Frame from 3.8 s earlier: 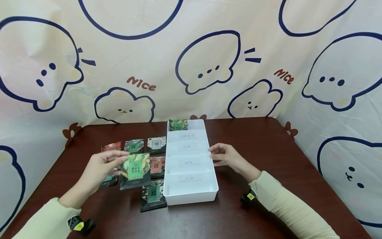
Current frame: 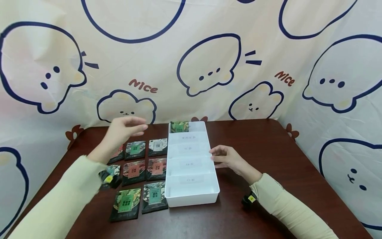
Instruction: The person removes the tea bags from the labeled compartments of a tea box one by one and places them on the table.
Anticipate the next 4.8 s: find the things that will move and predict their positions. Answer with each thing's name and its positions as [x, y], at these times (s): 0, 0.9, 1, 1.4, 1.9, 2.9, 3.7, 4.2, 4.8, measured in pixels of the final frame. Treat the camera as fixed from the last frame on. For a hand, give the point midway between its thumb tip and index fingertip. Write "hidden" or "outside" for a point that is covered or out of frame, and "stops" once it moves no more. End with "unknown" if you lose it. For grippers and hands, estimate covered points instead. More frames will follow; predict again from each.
light green tea bag packet: [180, 127] [180, 127] [180, 127] [180, 128] [180, 128] [150, 115] [95, 170] [92, 199] [87, 209]
left hand: [143, 124] [169, 120] [170, 121] [170, 122] [169, 123] [134, 104] [76, 157] [78, 185] [79, 194]

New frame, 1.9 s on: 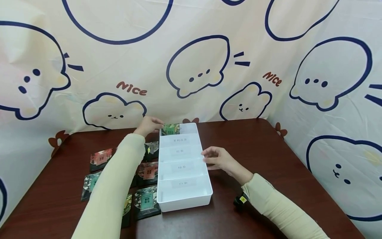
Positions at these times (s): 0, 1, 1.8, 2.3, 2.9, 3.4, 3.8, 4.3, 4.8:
light green tea bag packet: [171, 130] [139, 118] [81, 179] [78, 210] [73, 220] [76, 220] [77, 220] stops
left hand: [159, 125] [122, 107] [60, 165] [62, 195] [64, 204] unknown

